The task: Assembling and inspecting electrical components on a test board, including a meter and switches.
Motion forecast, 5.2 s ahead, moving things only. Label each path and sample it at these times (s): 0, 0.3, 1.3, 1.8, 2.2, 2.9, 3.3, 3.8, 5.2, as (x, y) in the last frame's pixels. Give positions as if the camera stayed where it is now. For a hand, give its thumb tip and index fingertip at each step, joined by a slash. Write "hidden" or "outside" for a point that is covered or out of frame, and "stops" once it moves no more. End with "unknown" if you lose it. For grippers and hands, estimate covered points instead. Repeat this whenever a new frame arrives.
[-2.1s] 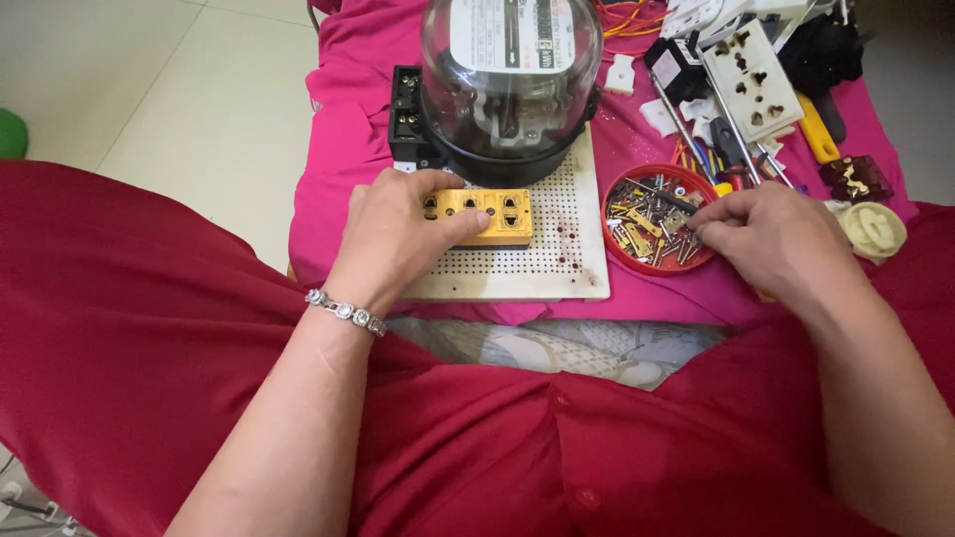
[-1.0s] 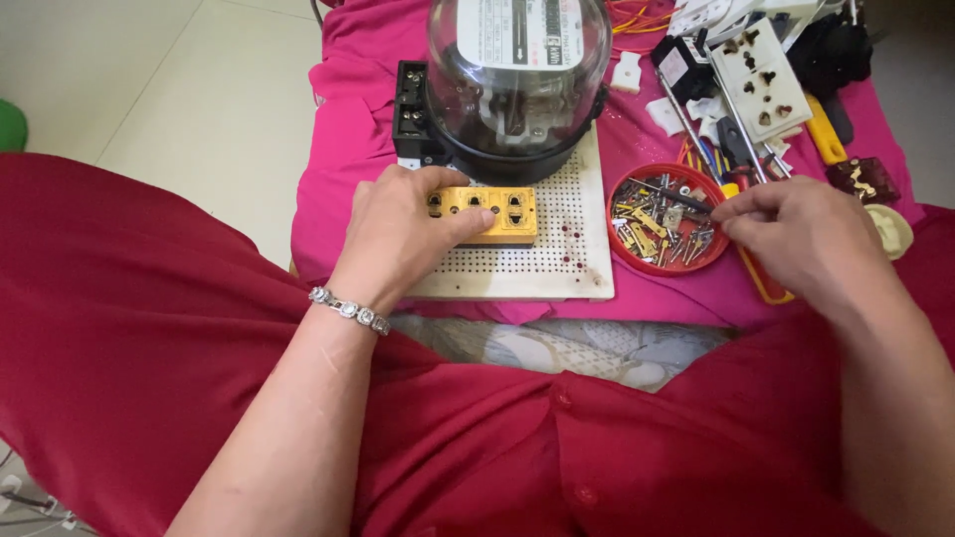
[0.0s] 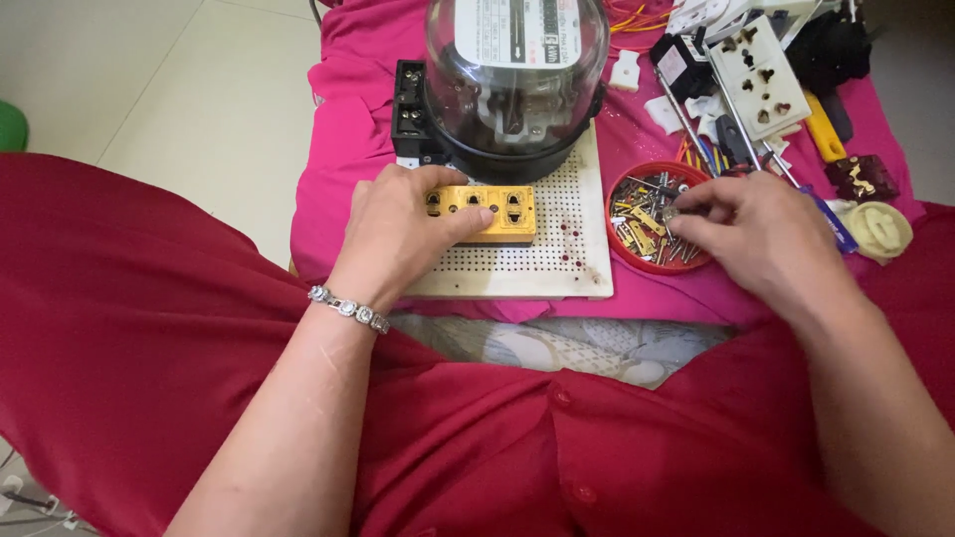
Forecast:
red-handled long screwdriver: (754, 161) (754, 161) (754, 161) (754, 161) (754, 161) (754, 161) (754, 161) (754, 161) (766, 126)
small metal screw: hidden hidden hidden (516, 188) (456, 207) hidden hidden hidden hidden
left hand: (487, 219)/(452, 180) (485, 218)/(453, 183) (487, 219)/(454, 183) (480, 251)/(445, 183) (470, 255)/(444, 186) (456, 255)/(438, 191) (458, 253)/(438, 190) (457, 257)/(439, 190) (455, 213)/(449, 206)
right hand: (681, 226)/(683, 211) (690, 219)/(696, 211) (698, 248)/(694, 250) (533, 199)/(527, 179) (467, 203)/(458, 200) (462, 217)/(462, 214) (461, 219)/(459, 202) (468, 214)/(464, 211) (789, 128)/(773, 93)

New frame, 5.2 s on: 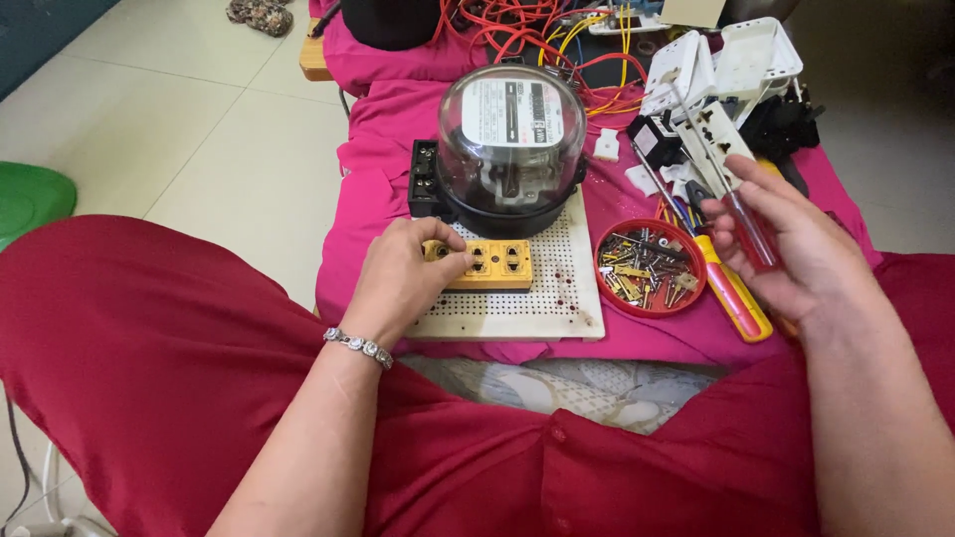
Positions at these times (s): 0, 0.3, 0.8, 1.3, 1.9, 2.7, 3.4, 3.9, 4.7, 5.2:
red-handled long screwdriver: (727, 186) (778, 145) (816, 162) (566, 116) (448, 124) (456, 112) (456, 118) (442, 128) (452, 124) (480, 123)
left hand: (461, 264)/(455, 258) (462, 264)/(455, 258) (461, 272)/(455, 253) (466, 227)/(472, 216) (446, 227)/(458, 219) (451, 232)/(460, 226) (453, 235)/(462, 228) (456, 245)/(461, 234) (460, 258)/(460, 246) (470, 287)/(450, 238)
right hand: (745, 188)/(731, 159) (784, 187)/(786, 120) (888, 132)/(833, 123) (556, 105)/(549, 71) (431, 179)/(421, 172) (454, 193)/(447, 184) (455, 196)/(449, 188) (452, 211)/(446, 208) (445, 218)/(450, 216) (453, 218)/(467, 217)

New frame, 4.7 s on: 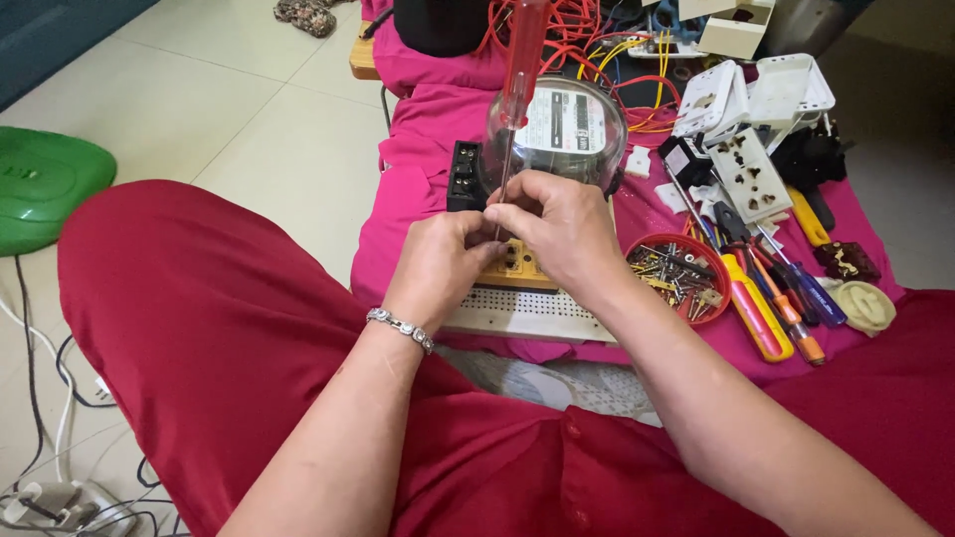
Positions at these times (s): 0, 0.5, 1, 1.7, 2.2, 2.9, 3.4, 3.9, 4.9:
red-handled long screwdriver: (512, 125) (537, 127) (515, 134) (512, 138) (520, 139) (514, 141) (509, 137) (502, 146) (675, 133)
left hand: (497, 254)/(497, 243) (503, 284)/(486, 235) (494, 253)/(498, 246) (491, 258)/(500, 248) (495, 255)/(501, 248) (493, 259)/(503, 250) (492, 256)/(500, 246) (490, 255)/(504, 247) (488, 264)/(479, 239)
right hand: (491, 213)/(495, 213) (498, 214)/(511, 215) (489, 213)/(494, 193) (492, 132)/(522, 110) (496, 132)/(511, 97) (497, 147)/(481, 65) (496, 133)/(492, 113) (487, 167)/(472, 153) (670, 111)/(661, 113)

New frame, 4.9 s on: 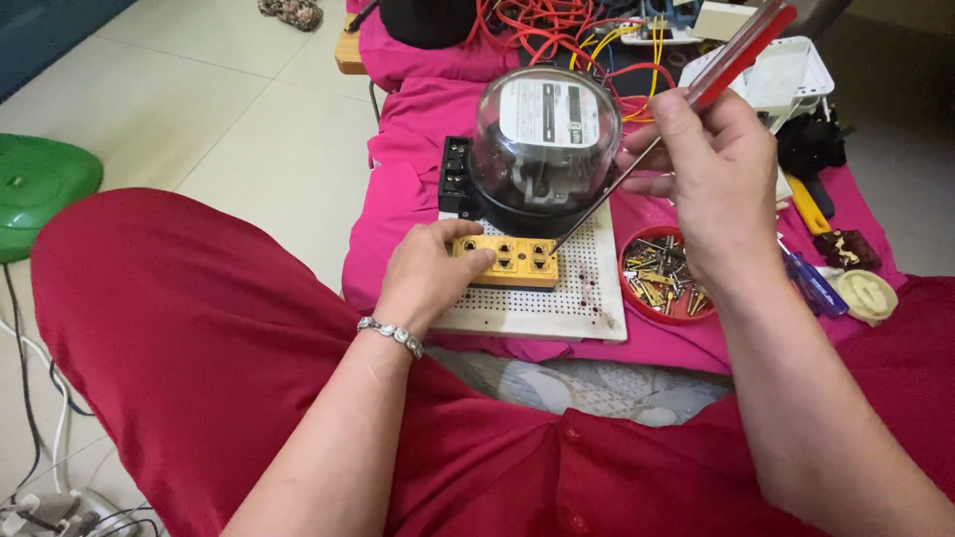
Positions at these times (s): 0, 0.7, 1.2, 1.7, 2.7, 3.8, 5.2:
red-handled long screwdriver: (675, 122) (632, 123) (610, 130) (568, 131) (561, 130) (545, 134) (560, 133)
left hand: (484, 260)/(475, 234) (519, 280)/(510, 232) (522, 281)/(511, 232) (520, 283)/(511, 232) (527, 256)/(528, 249) stops
right hand: (669, 99)/(660, 101) (604, 143)/(607, 111) (581, 152)/(584, 114) (545, 162)/(552, 110) (540, 143)/(577, 136) (550, 145)/(529, 118) (543, 132)/(547, 126)

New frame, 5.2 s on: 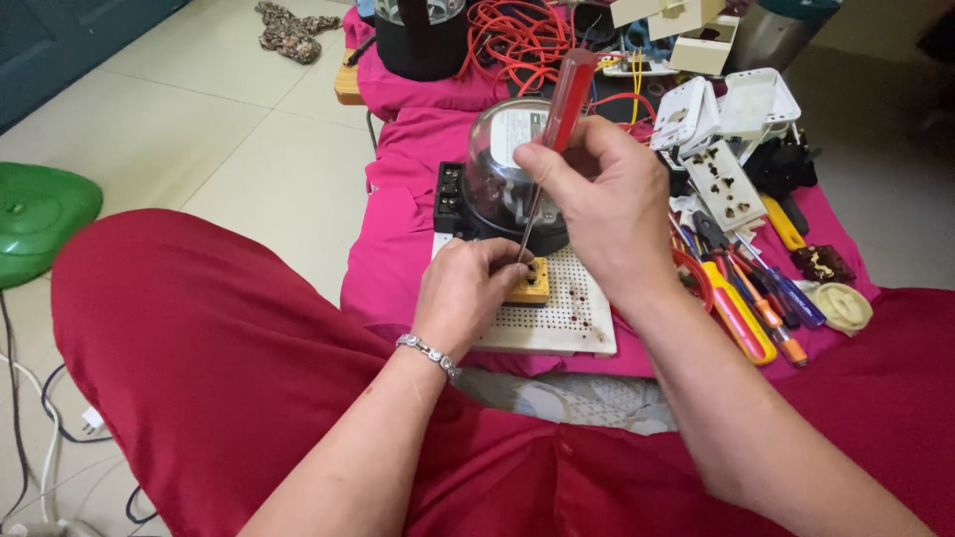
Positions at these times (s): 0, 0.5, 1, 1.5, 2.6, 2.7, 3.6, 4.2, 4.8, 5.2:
red-handled long screwdriver: (548, 158) (542, 156) (547, 159) (538, 149) (529, 145) (527, 145) (745, 227) (752, 222) (774, 174) (656, 231)
left hand: (519, 272)/(523, 261) (517, 273)/(524, 262) (518, 272)/(526, 266) (518, 275)/(526, 267) (515, 272)/(521, 263) (515, 273)/(521, 260) (499, 310)/(494, 249) (497, 307)/(494, 247) (507, 307)/(492, 244) (555, 272)/(553, 256)
right hand: (532, 157)/(535, 151) (531, 169)/(522, 147) (526, 130)/(531, 51) (540, 22)/(514, 77) (515, 13)/(492, 56) (501, 16)/(480, 49) (799, 114)/(760, 135) (782, 135)/(783, 110) (747, 166)/(736, 190) (642, 246)/(658, 244)

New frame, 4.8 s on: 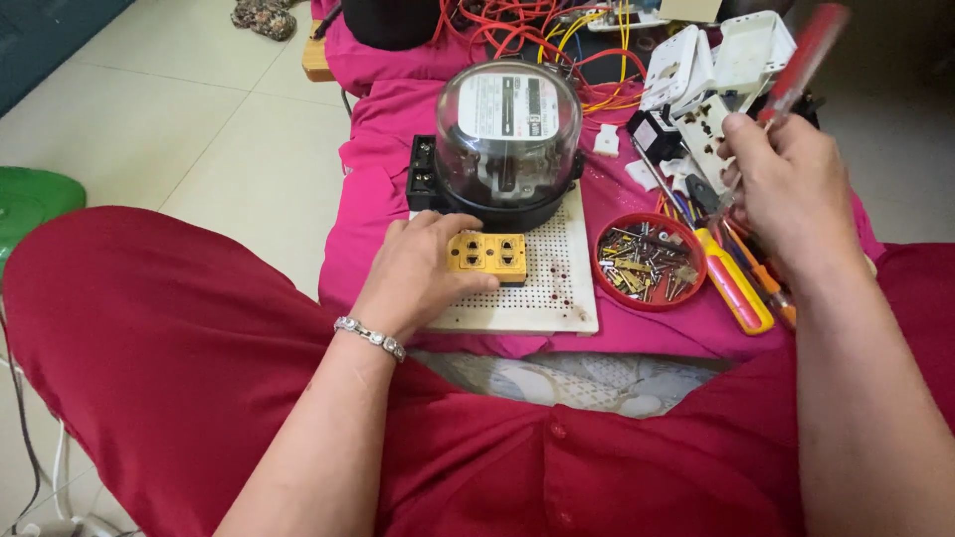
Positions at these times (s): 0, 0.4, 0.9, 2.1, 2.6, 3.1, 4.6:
red-handled long screwdriver: (761, 131) (642, 201) (642, 211) stops
black circuit breaker with white label: (654, 136) (654, 136) (670, 124) (627, 182) (568, 260) (573, 257) (565, 272)
left hand: (489, 288)/(472, 223) (534, 249)/(532, 232) (568, 249)/(571, 243) (535, 236)/(537, 227) (547, 295)/(541, 229) (542, 296)/(544, 252) (558, 315)/(553, 228)
right hand: (739, 124)/(728, 151) (632, 216)/(650, 213) (683, 131)/(708, 121) (655, 207)/(626, 171) (605, 265)/(554, 246) (571, 298)/(582, 224) (592, 318)/(577, 232)

